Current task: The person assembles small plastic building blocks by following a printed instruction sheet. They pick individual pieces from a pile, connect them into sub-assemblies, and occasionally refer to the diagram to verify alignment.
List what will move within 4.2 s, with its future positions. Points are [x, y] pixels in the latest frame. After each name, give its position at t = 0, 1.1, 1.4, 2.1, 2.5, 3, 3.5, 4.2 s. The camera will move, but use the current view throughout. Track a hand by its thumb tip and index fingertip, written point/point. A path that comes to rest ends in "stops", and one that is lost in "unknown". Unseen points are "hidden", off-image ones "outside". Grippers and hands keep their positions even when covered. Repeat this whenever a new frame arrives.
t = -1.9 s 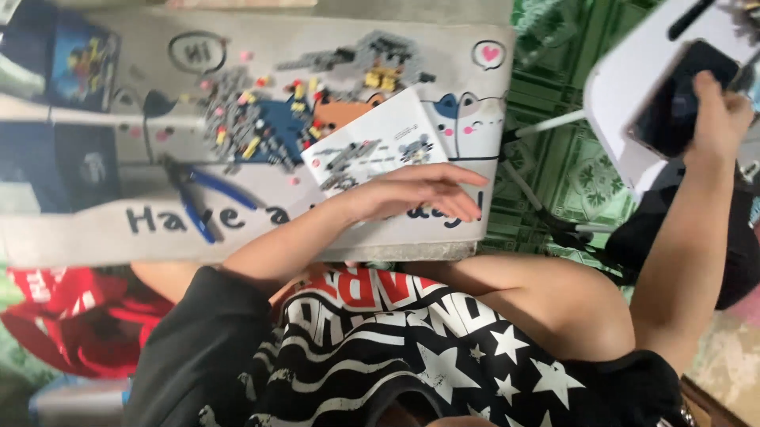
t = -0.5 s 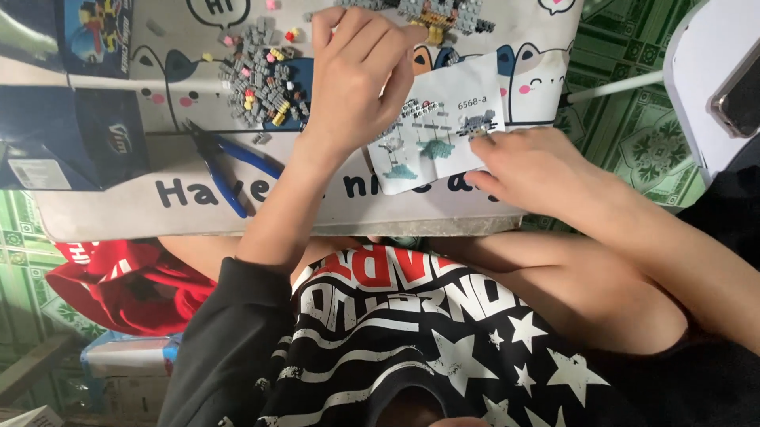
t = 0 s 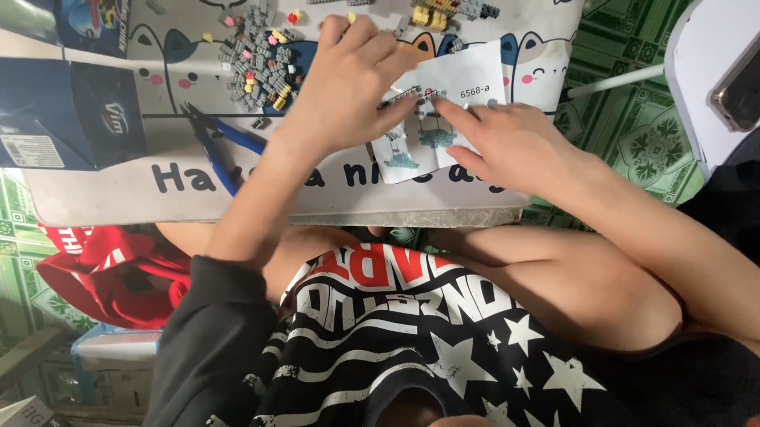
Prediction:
printed instruction sheet: [439, 111] [463, 122] [463, 119] [464, 127] stops
long gray block sub-assembly: [413, 97] [476, 83] [475, 86] [472, 91] [473, 92] [465, 128] [443, 114] [444, 140]
left hand: [406, 89]/[404, 64] [390, 126]/[410, 87] [396, 128]/[416, 75] [395, 131]/[415, 83] [394, 131]/[416, 83] [397, 133]/[419, 84] [395, 129]/[418, 81] [391, 121]/[422, 83]
right hand: [457, 146]/[444, 95] [493, 100]/[496, 73] [493, 100]/[495, 75] [485, 110]/[487, 85] [484, 112]/[486, 86] [499, 106]/[476, 86] [463, 134]/[442, 111] [457, 149]/[456, 124]

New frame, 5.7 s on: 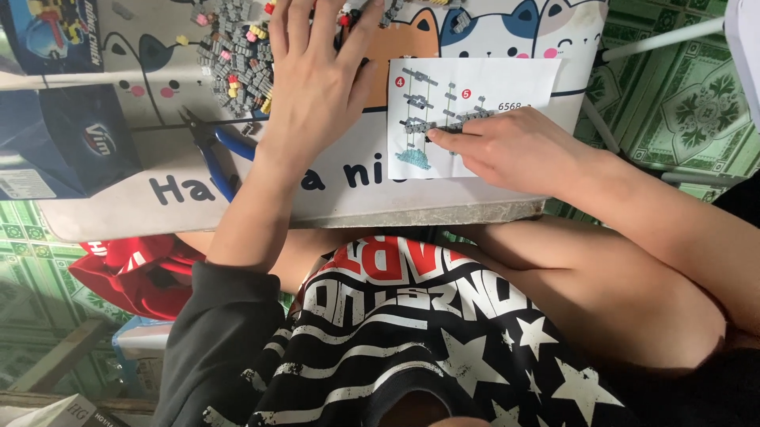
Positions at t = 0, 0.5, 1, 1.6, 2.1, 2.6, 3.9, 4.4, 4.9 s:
printed instruction sheet: [468, 117] [470, 115] [460, 108] [460, 111] [455, 106] [455, 107] [460, 113] stops
long gray block sub-assembly: [465, 121] [468, 117] [453, 112] [447, 105] [441, 102] [444, 104] stops
left hand: [367, 57]/outside [345, 26]/outside unknown

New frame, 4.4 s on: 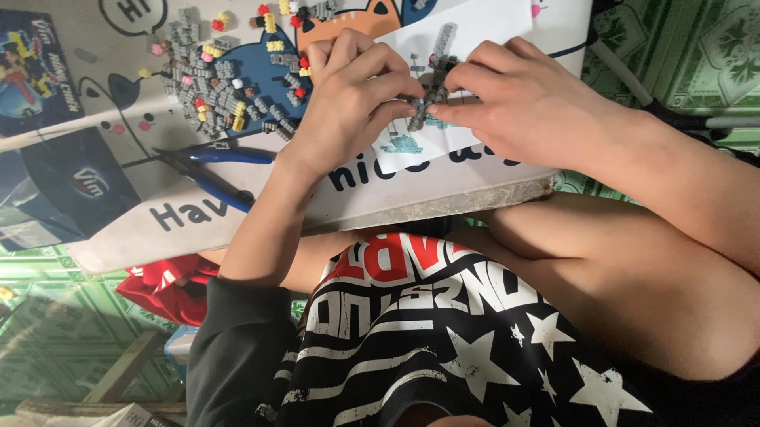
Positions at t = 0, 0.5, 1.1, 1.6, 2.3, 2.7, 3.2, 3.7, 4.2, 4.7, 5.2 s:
printed instruction sheet: [449, 85] [449, 84] [444, 86] [435, 81] [417, 85] [441, 88] [463, 45] [422, 81] [425, 61] [417, 76] [414, 82]
long gray block sub-assembly: [433, 79] [433, 78] [430, 78] [427, 74] [380, 65] [299, 54] [237, 48] [264, 41] [378, 143] [341, 87] [353, 83]
left hand: [414, 107]/[416, 94] [413, 105]/[414, 92] [412, 99]/[407, 97] [401, 100]/[398, 86] [332, 50]/[338, 44] [242, 38]/[230, 4] [155, 2]/[181, 29] [204, 1]/[197, 8] [374, 121]/[383, 96] [338, 51]/[335, 30] [340, 51]/[339, 3]
right hand: [481, 122]/[440, 109] [479, 121]/[440, 109] [474, 121]/[433, 108] [476, 122]/[435, 102] [451, 115]/[436, 81] [443, 138]/[400, 95] [435, 125]/[413, 78] [411, 127]/[367, 65] [428, 90]/[395, 34] [425, 112]/[388, 60] [425, 118]/[386, 72]

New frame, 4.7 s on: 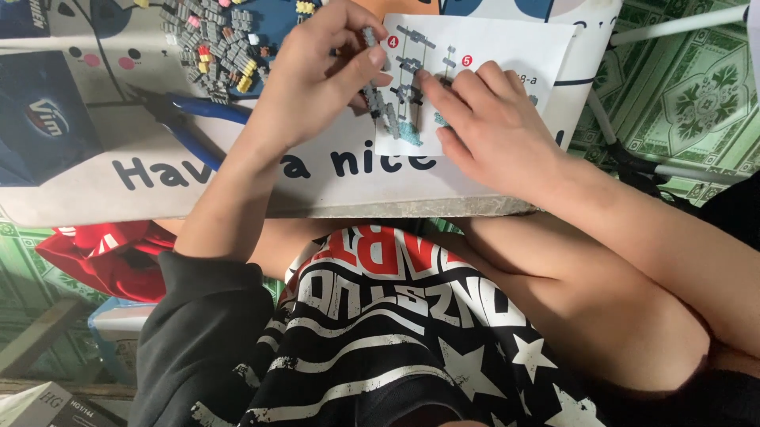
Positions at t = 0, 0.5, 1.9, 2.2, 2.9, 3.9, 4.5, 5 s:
printed instruction sheet: [470, 87] [464, 92] [491, 147] stops
long gray block sub-assembly: [378, 89] [389, 87] [399, 162] [379, 218] [404, 217] [429, 192] [448, 161] [459, 119]
left hand: [382, 55]/[383, 35] [383, 55]/[392, 11] [410, 151]/[419, 143] [387, 213]/[403, 215] [416, 215]/[433, 211] [432, 181]/[458, 157] [451, 146]/[461, 145] [440, 101]/[447, 93]
right hand: [446, 127]/[421, 73] [444, 133]/[417, 84] [444, 52]/outside [420, 11]/[419, 5] [345, 49]/[298, 25] [292, 6]/[292, 8] [360, 28]/[376, 39] [505, 119]/[491, 111]

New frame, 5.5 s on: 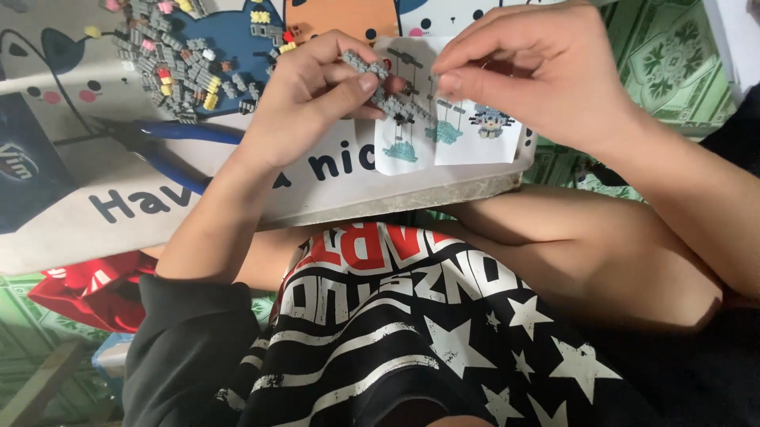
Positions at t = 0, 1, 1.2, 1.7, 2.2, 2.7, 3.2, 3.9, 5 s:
long gray block sub-assembly: [392, 95] [407, 99] [406, 98] [407, 96] [409, 97] [408, 98] [407, 100] [380, 56] [383, 72]
small gray block: [436, 81] [422, 85] [419, 84] [418, 82] [420, 84] [417, 83] [412, 81] [357, 28] hidden
left hand: [369, 85]/[373, 66] [395, 87]/[403, 79] [397, 88]/[402, 78] [396, 90]/[402, 81] [399, 94]/[404, 81] [401, 95]/[403, 86] [395, 92]/[399, 79] [339, 45]/[353, 25] [361, 63]/[361, 50]
right hand: [452, 87]/[443, 70] [435, 101]/[429, 41] [430, 100]/[425, 43] [429, 98]/[425, 43] [428, 97]/[437, 52] [426, 94]/[436, 57] [427, 92]/[420, 49] [437, 103]/[415, 86] [465, 150]/[423, 98]

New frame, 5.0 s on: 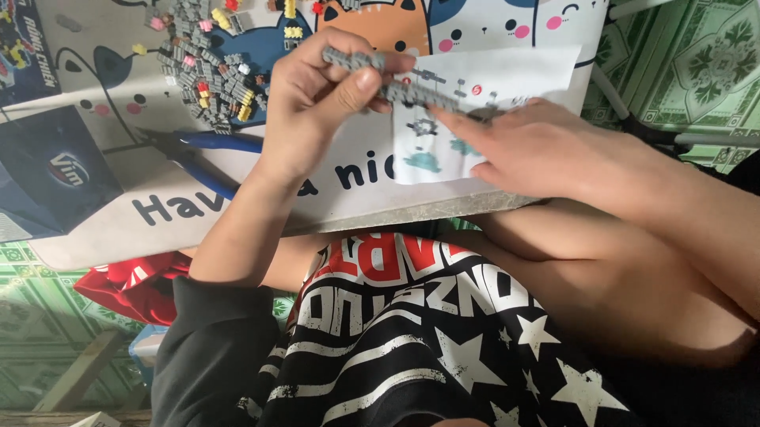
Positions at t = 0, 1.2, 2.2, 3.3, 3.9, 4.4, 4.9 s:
printed instruction sheet: [480, 114] [463, 120] [459, 121] [460, 122] [447, 131] stops
long gray block sub-assembly: [397, 87] [394, 79] [401, 63] [400, 62] [400, 70] [415, 106] [393, 67]
left hand: [374, 79]/[375, 65] [369, 71]/[371, 64] [355, 58]/[383, 52] [349, 57]/[383, 44] [374, 69]/[394, 53] [403, 96]/[412, 97] [369, 62]/[386, 50]
right hand: [484, 159]/[441, 104] [478, 173]/[429, 104] [466, 179]/[427, 105] [466, 177]/[429, 106] [459, 156]/[447, 135] [496, 35]/[491, 15] [490, 50]/[481, 22]

